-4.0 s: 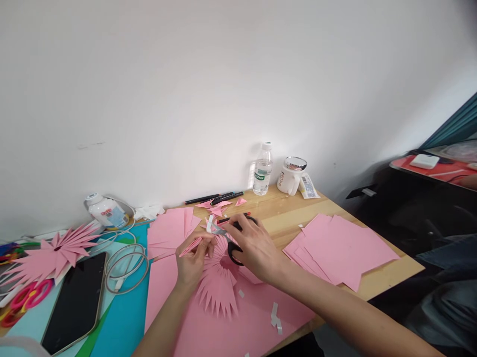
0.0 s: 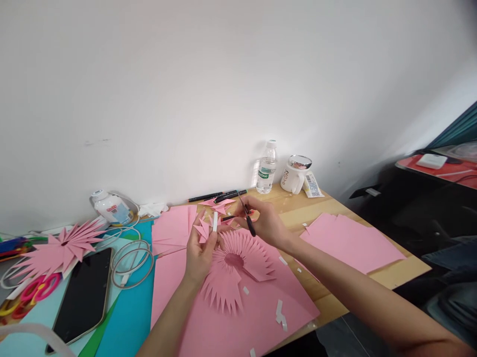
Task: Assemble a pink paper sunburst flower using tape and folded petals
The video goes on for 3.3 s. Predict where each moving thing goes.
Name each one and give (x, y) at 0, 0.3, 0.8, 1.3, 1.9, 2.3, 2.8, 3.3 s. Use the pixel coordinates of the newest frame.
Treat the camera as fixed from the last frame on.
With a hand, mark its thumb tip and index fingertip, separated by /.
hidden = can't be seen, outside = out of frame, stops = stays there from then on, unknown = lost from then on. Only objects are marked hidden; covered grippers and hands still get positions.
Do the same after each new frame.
black-handled scissors: (248, 219) (231, 227) (241, 221) (235, 229) (237, 232) (241, 220) (233, 231) (250, 205)
thin white tape roll: (214, 224) (214, 225) (209, 221) (212, 221) (213, 222) (211, 221) (212, 220) (204, 221)
left hand: (218, 231)/(206, 211) (220, 230)/(204, 209) (213, 228)/(192, 207) (215, 229)/(193, 208) (215, 229)/(195, 208) (213, 228)/(191, 207) (215, 229)/(195, 209) (210, 227)/(188, 210)
right hand: (240, 219)/(238, 216) (225, 226)/(224, 224) (235, 229)/(233, 218) (237, 231)/(229, 223) (238, 229)/(227, 222) (241, 220)/(233, 214) (233, 230)/(228, 225) (250, 212)/(246, 206)

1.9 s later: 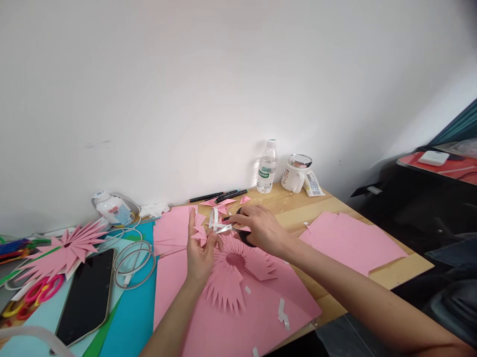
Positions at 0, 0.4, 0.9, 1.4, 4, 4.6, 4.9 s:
black-handled scissors: (238, 231) (242, 219) (235, 230) (251, 204) (278, 224) stops
thin white tape roll: (214, 221) (212, 221) (213, 220) (206, 220) (196, 235) stops
folded pink paper petal: (199, 230) (198, 230) (199, 231) (198, 230) hidden (217, 229) (217, 229)
small white tape backing strip: hidden hidden hidden (236, 192) hidden (226, 228) (226, 228)
right hand: (240, 228)/(229, 221) (242, 219)/(234, 213) (234, 229)/(229, 224) (251, 211)/(247, 205) (227, 235)/(237, 207) (232, 229)/(238, 210) (231, 230)/(237, 211)

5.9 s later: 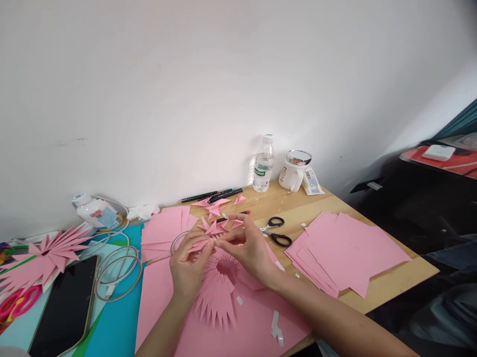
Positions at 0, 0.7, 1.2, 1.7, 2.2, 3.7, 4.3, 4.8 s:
folded pink paper petal: (205, 243) (205, 240) (205, 242) (205, 244) (206, 237) (213, 242) stops
right hand: (218, 242)/(227, 220) (220, 241)/(232, 215) (223, 240)/(232, 218) (222, 242)/(228, 220) (225, 231)/(223, 227) (227, 232)/(228, 237) (223, 239)/(225, 228) (225, 240)/(224, 232)

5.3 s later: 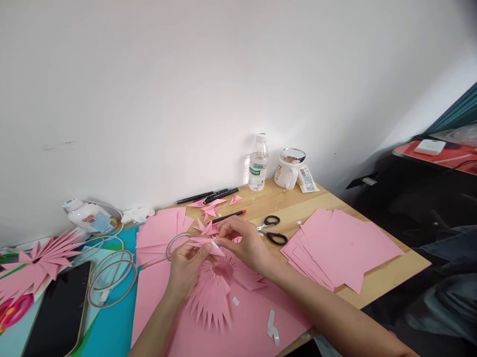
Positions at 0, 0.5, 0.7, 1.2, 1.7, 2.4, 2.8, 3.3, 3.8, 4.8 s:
left hand: (213, 245)/(212, 248) (213, 245)/(209, 246) (212, 244)/(209, 244) (211, 243)/(209, 243) (206, 238)/(206, 240) (213, 247)/(211, 242) (210, 245)/(210, 246) (211, 245)/(210, 247) (208, 241)/(210, 247) (210, 244)/(213, 245)
right hand: (217, 240)/(223, 244) (216, 239)/(215, 247) (218, 241)/(217, 248) (216, 241)/(215, 247) (216, 238)/(213, 237) (219, 239)/(214, 244) (219, 238)/(214, 244) (220, 240)/(217, 246) (219, 237)/(221, 249) (217, 242)/(219, 250)

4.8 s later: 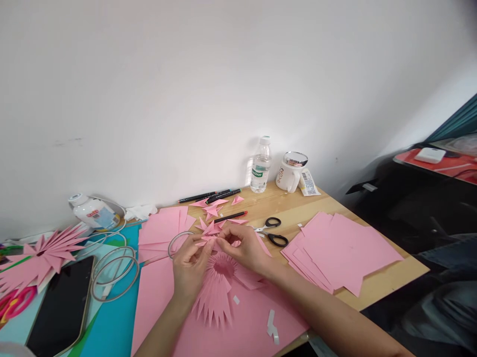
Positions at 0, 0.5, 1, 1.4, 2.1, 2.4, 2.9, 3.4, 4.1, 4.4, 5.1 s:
left hand: (214, 241)/(216, 243) (213, 242)/(215, 245) (214, 242)/(216, 247) (213, 242)/(215, 247) (212, 242)/(213, 247) (212, 242)/(214, 248) (212, 241)/(213, 247) (212, 242)/(213, 250) (212, 242)/(213, 249) (214, 243)/(215, 250) (212, 242)/(215, 253)

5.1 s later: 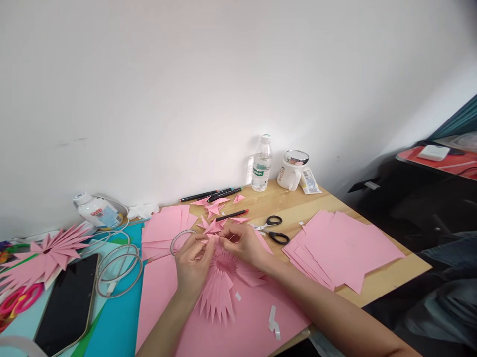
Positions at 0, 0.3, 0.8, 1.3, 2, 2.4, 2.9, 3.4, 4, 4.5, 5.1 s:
folded pink paper petal: (211, 239) (210, 238) (210, 239) (211, 239) (211, 238) (211, 239) (198, 234) (210, 241) stops
small white tape backing strip: hidden hidden hidden hidden hidden (219, 243) (242, 305) (255, 319) stops
left hand: (214, 239)/(217, 251) (213, 239)/(216, 251) (213, 240)/(216, 249) (214, 240)/(216, 248) (212, 239)/(213, 247) (212, 238)/(214, 242) (195, 229)/(196, 233) (211, 235)/(210, 241) stops
right hand: (220, 240)/(221, 246) (222, 241)/(221, 247) (222, 241)/(221, 247) (222, 241)/(220, 246) (221, 239)/(221, 245) (216, 237)/(221, 244) (253, 299)/(240, 304) (219, 238)/(218, 241) (220, 242)/(217, 244) (223, 239)/(217, 244) (222, 240)/(220, 248)

